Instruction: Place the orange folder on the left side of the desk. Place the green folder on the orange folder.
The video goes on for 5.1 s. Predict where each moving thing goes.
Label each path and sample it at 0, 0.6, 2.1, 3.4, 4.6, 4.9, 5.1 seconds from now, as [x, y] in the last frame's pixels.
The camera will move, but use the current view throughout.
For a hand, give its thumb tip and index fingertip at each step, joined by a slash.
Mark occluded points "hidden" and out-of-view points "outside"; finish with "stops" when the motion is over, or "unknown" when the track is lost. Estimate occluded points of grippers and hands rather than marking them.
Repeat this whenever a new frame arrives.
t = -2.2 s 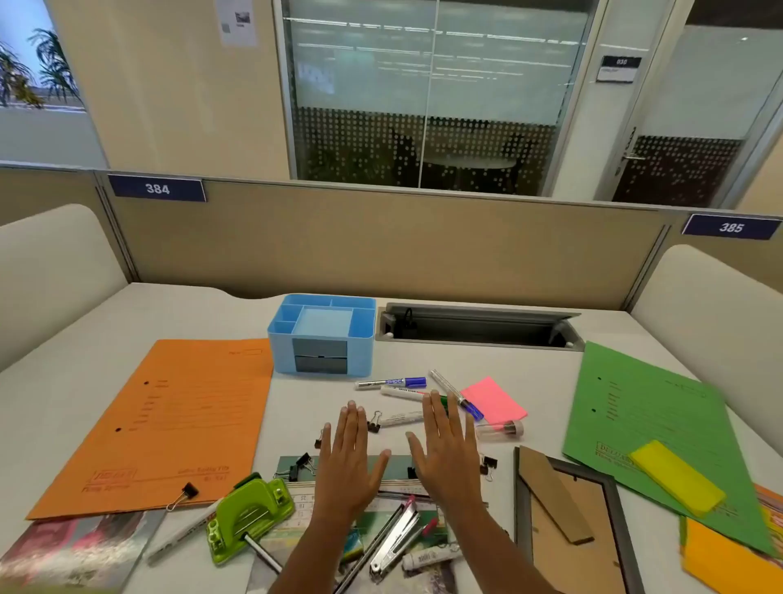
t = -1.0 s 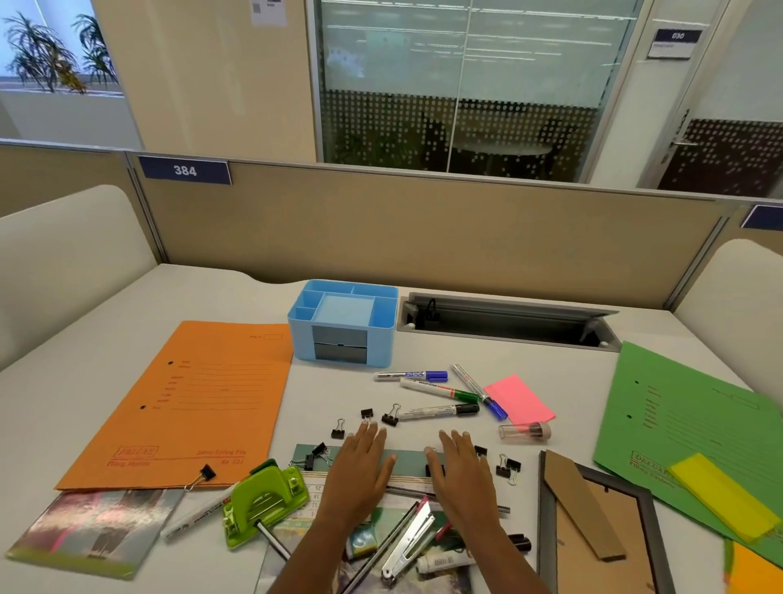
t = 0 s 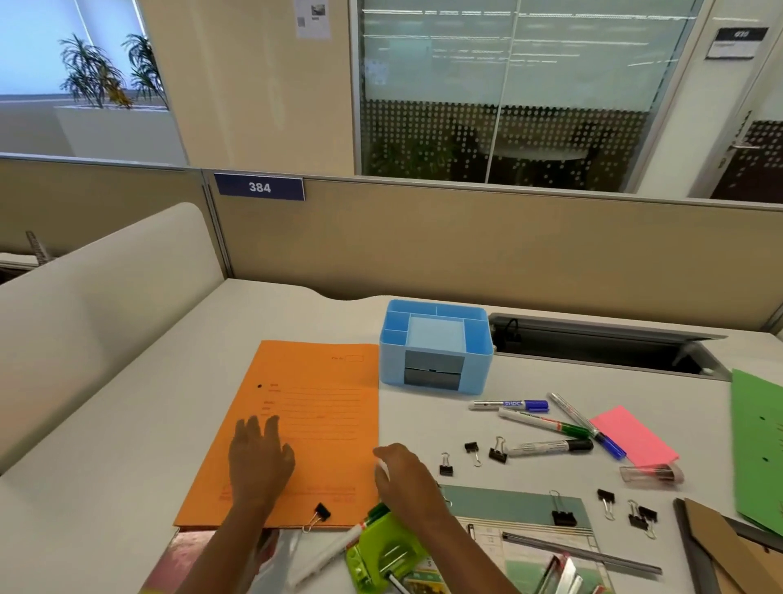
orange folder: [303, 429] [297, 422] [307, 346] [323, 354] [311, 345] stops
left hand: [278, 492]/[268, 455] [231, 424]/[231, 421] [222, 388]/[221, 375] [250, 400]/[238, 384] [508, 477]/[479, 488] [562, 485]/[533, 492] [637, 496]/[607, 480]
right hand: [378, 457]/[373, 437] [362, 460]/[361, 461] [345, 380]/[349, 373] [330, 447]/[345, 421] [552, 478]/[525, 504] [629, 479]/[603, 493] [716, 513]/[701, 523]

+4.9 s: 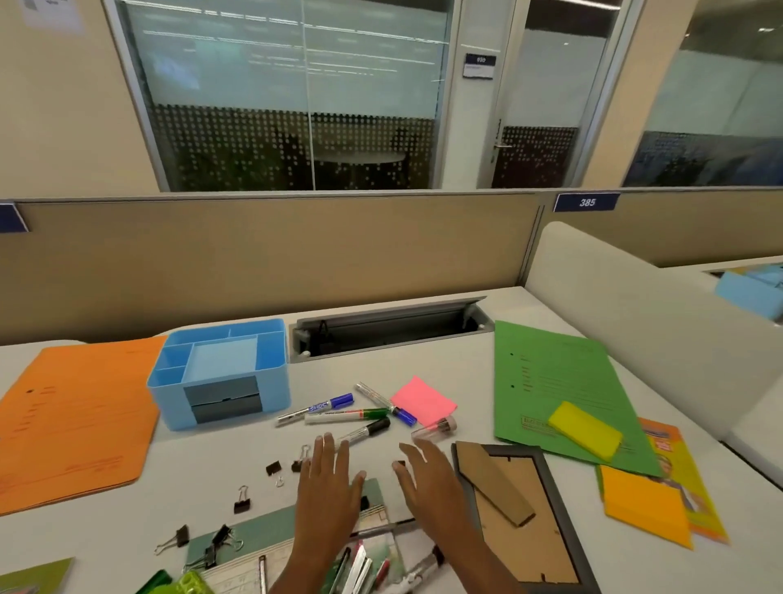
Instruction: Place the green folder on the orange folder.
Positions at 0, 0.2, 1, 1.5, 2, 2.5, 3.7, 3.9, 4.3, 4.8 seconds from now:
green folder: [560, 389] [560, 389] [560, 389] [560, 389] [569, 387] [525, 326] [398, 289] [346, 307] [236, 322] [86, 358]
yellow sticky note pad: [585, 430] [585, 430] [580, 424] [563, 433] [579, 421] [554, 431] [554, 431] [554, 431] [554, 431] hidden
left hand: [357, 472]/[342, 487] [414, 457]/[399, 450] [508, 467]/[489, 457] [506, 435]/[490, 411] [524, 414]/[522, 416] [469, 354]/[471, 354] [334, 367]/[333, 359] [275, 380]/[273, 377] [143, 406]/[143, 395] outside
right hand: [401, 446]/[394, 465] [470, 447]/[469, 458] [573, 443]/[589, 412] [561, 437]/[572, 427] [579, 440]/[577, 420] [565, 433]/[556, 418] [469, 356]/[466, 341] [420, 368]/[415, 353] [316, 384]/[324, 356] [176, 407]/[184, 388]

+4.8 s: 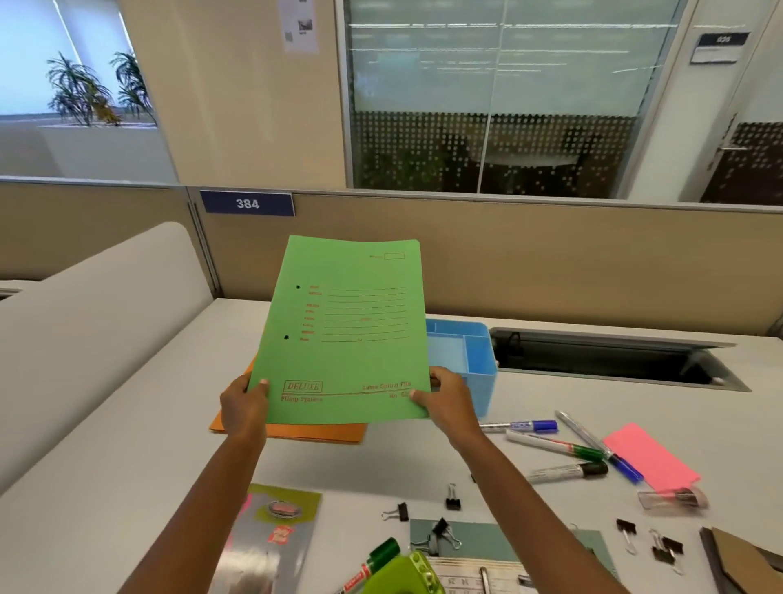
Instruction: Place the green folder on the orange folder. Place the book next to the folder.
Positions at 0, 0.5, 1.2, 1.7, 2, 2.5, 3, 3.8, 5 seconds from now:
green folder: [349, 331] [301, 365] [310, 376] stops
pink and grey book: [269, 541] [269, 541] [269, 541] [269, 541] [269, 541] [269, 541] [255, 555] [258, 509] [247, 500]
left hand: [260, 383]/[260, 374] [209, 401]/[212, 397] [226, 403]/[223, 398] [225, 407]/[221, 400] [228, 410]/[221, 412] [229, 486]/[199, 491] [227, 504]/[182, 504] [220, 479]/[224, 483] [298, 487]/[288, 456]
right hand: [413, 392]/[416, 376] [340, 417]/[351, 399] [344, 427]/[355, 411] [351, 425]/[361, 408] [347, 422]/[363, 404] [326, 489]/[339, 464] [293, 517]/[302, 491] [298, 499]/[318, 464] [375, 470]/[378, 441]

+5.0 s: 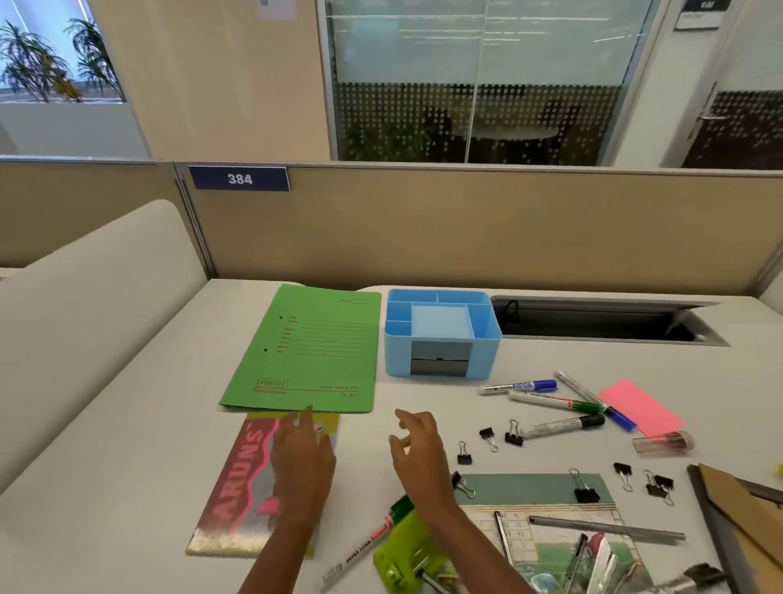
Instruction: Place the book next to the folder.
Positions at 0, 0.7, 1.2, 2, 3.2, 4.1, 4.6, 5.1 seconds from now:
orange and green book: hidden outside outside outside [630, 397] [340, 450] [282, 479] [284, 482]
left hand: [319, 453]/[307, 425] [638, 489]/[625, 459] outside outside [557, 387]/[558, 390] [279, 448]/[286, 462] [215, 477]/[216, 474] [220, 485]/[215, 482]
right hand: [395, 431]/[395, 405] [689, 503]/[674, 477] outside outside [701, 400]/[686, 391] [383, 462]/[381, 436] [315, 495]/[313, 480] [314, 505]/[322, 475]

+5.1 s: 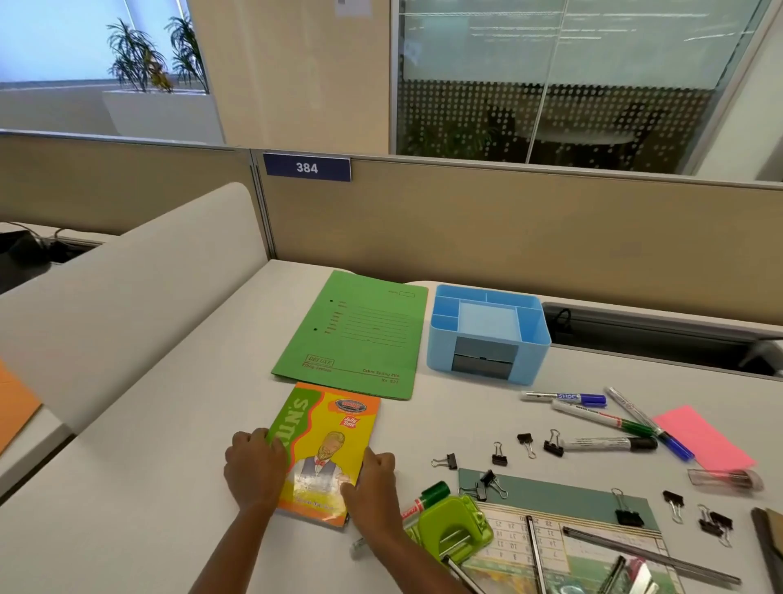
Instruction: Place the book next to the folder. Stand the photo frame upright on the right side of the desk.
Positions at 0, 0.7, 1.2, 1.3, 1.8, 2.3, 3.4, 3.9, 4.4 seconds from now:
orange and green book: [321, 453] [308, 442] stops
dark wooden photo frame: [771, 545] [771, 545] [771, 545] [771, 545] [771, 545] [771, 545] outside outside outside
left hand: [265, 444]/[261, 442] [414, 480]/[410, 472] [476, 498]/[455, 502] [478, 490]/[455, 493] [493, 458]/[476, 456] outside/[766, 575] outside [773, 406]/[771, 435] [757, 389]/outside
right hand: [347, 477]/[357, 451] [475, 478]/[460, 457] [579, 510]/[562, 487] [595, 512]/[577, 489] [684, 509]/[664, 490] outside outside outside outside

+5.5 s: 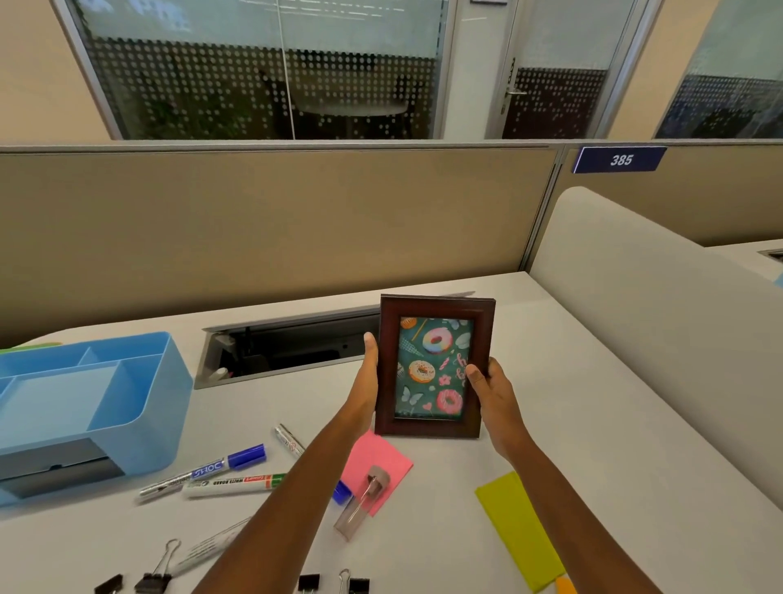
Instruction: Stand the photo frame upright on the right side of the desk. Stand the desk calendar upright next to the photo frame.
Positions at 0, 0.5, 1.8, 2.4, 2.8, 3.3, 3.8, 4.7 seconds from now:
dark wooden photo frame: [433, 366] [414, 365] [407, 396] stops
left hand: [375, 337]/[415, 350] [353, 347]/[389, 358] outside outside outside outside outside outside
right hand: [468, 365]/[464, 359] [449, 368]/[448, 361] outside outside outside outside outside [325, 498]/[316, 520]

